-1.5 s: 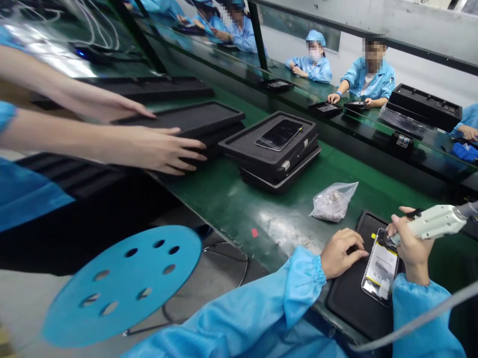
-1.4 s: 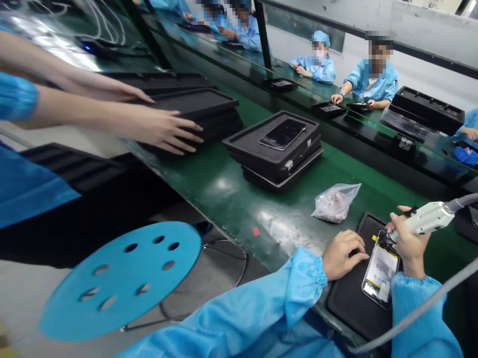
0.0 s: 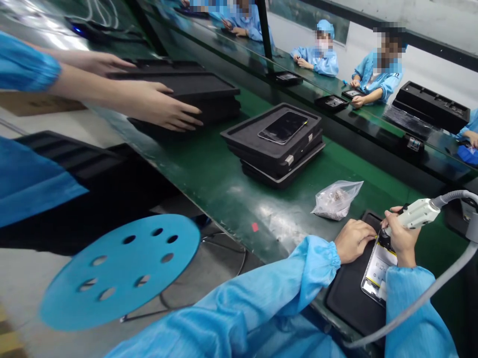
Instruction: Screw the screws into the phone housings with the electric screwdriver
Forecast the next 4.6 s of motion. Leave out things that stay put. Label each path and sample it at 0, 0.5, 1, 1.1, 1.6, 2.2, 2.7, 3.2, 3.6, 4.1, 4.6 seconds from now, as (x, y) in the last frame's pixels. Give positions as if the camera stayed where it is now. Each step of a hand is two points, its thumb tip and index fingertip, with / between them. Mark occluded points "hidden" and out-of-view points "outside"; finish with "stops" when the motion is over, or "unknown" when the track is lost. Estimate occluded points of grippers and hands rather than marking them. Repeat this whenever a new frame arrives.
white electric screwdriver: (415, 215) (430, 229) (426, 229) (425, 227) (429, 206) (418, 206) (416, 208) (456, 247) (460, 261) (456, 266) (452, 266)
left hand: (373, 238)/(378, 240) (376, 242)/(376, 244) (377, 244)/(374, 244) (378, 244)/(374, 244) (379, 243)/(376, 239) (336, 195)/(337, 192) (337, 208)/(339, 205) (335, 199)/(340, 199) (369, 231)/(372, 232) (382, 260)/(390, 254) (379, 260)/(390, 252)
right hand: (386, 210)/(394, 212) (390, 219)/(400, 213) (386, 219)/(397, 213) (385, 218)/(395, 212) (395, 202)/(405, 199) (390, 203)/(398, 202) (389, 204)/(397, 204) (418, 227)/(431, 224) (422, 241)/(433, 238) (412, 245)/(421, 238) (402, 245)/(410, 241)

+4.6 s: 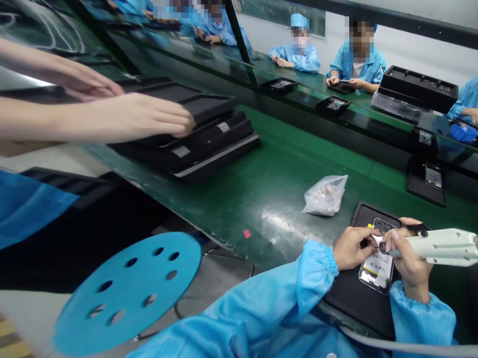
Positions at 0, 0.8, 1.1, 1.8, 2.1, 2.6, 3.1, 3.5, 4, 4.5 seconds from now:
white electric screwdriver: (442, 247) (455, 225) (448, 218) (445, 208) (439, 206) (431, 204) (436, 210) (430, 218) (465, 260) outside
phone housing with yellow tab: (378, 258) (378, 258) (378, 258) (378, 258) (378, 258) (378, 258) (378, 258) (378, 258) (378, 258) (371, 250)
left hand: (375, 249)/(384, 240) (374, 239)/(381, 232) (371, 235)/(378, 232) (370, 236)/(378, 236) (370, 236)/(379, 236) (370, 236)/(379, 236) (370, 235)/(378, 236) (368, 233)/(377, 231) (399, 267)/(389, 231) (378, 259)/(385, 219)
right hand: (392, 232)/(400, 227) (413, 213)/(426, 209) (408, 208)/(419, 205) (408, 201)/(419, 198) (404, 201)/(414, 199) (398, 200)/(408, 201) (404, 203)/(414, 203) (398, 208)/(407, 204) (442, 236)/(460, 232) (449, 244)/(464, 238)

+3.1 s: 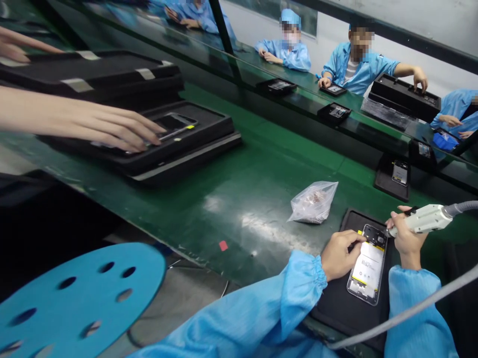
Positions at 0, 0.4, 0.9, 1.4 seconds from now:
white electric screwdriver: (424, 219) (418, 226) (451, 269) (464, 280)
left hand: (360, 244)/(368, 245) (359, 242)/(367, 240) (388, 276)/(378, 239) (368, 268)/(375, 227)
right hand: (394, 212)/(404, 211) (389, 217)/(397, 212) (430, 246)/(447, 241) (436, 253)/(449, 246)

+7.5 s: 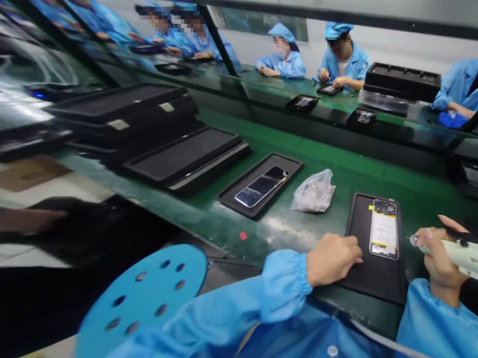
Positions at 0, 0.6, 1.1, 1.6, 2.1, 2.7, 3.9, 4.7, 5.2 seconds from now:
white electric screwdriver: (457, 254) (434, 251) (417, 249) (412, 249) (418, 244) (413, 222) (407, 224) (413, 237) (419, 234)
left hand: (357, 258)/(354, 259) (360, 258)/(364, 262) (361, 256)/(365, 257) (363, 259)/(364, 261) (360, 256)/(360, 252) (364, 254)/(363, 252) (360, 248)/(370, 241) (367, 253)/(373, 239) (368, 276)/(366, 268)
right hand: (425, 231)/(442, 220) (408, 233)/(423, 216) (383, 238)/(389, 225) (374, 242)/(382, 224) (387, 230)/(396, 218) (374, 222)/(379, 239) (370, 221)/(375, 237) (373, 232)/(375, 241) (379, 231)/(384, 247)

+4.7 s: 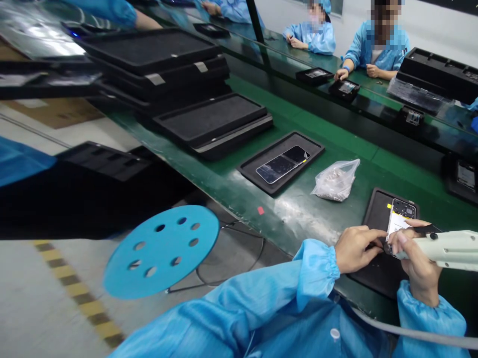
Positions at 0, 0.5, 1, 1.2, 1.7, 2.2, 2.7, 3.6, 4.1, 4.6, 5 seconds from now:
white electric screwdriver: (447, 249) (450, 246) (441, 240) (437, 239) (452, 258) (471, 269) (470, 266) (459, 263) (464, 251) (460, 244) (452, 238)
left hand: (382, 251)/(389, 238) (378, 273)/(377, 264) (382, 271)/(377, 265) (385, 275)/(378, 263) (370, 261)/(377, 264) (381, 265)/(377, 263) (383, 253)/(393, 245) (386, 256)/(390, 243) (374, 255)/(372, 252) (376, 256)/(374, 253) (376, 251)/(376, 252)
right hand: (400, 233)/(400, 243) (404, 233)/(405, 250) (396, 232)/(397, 246) (394, 231)/(396, 245) (409, 237)/(417, 231) (441, 247)/(452, 238) (427, 242)/(433, 232) (413, 242)/(422, 233) (423, 232)/(434, 225) (417, 228)/(425, 226) (409, 226)/(415, 229)

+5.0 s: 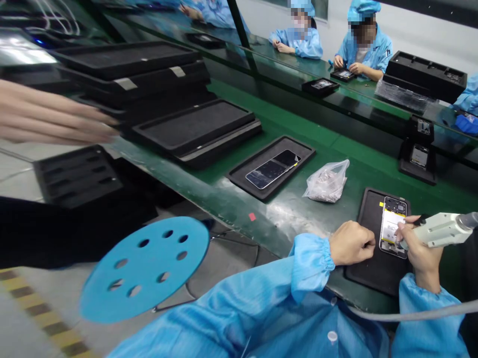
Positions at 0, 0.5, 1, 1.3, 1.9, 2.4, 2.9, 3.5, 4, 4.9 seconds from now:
white electric screwdriver: (439, 230) (440, 238) (444, 249) (444, 249) (445, 249) (454, 255) (454, 248) (448, 249) (451, 261) (453, 263)
left hand: (370, 249)/(371, 250) (377, 255)/(382, 249) (377, 253)/(385, 243) (378, 252)/(387, 240) (378, 255)/(387, 240) (373, 257)/(373, 251) (371, 270)/(365, 266) (379, 259)/(387, 257) (381, 259)/(387, 248) (382, 265)/(385, 246)
right hand: (400, 221)/(406, 224) (402, 229)/(409, 225) (402, 235)/(410, 226) (403, 235)/(411, 226) (400, 235)/(408, 227) (413, 238)/(421, 230) (409, 236)/(417, 229) (404, 238)/(410, 238) (409, 244)/(415, 234) (410, 247)/(416, 236)

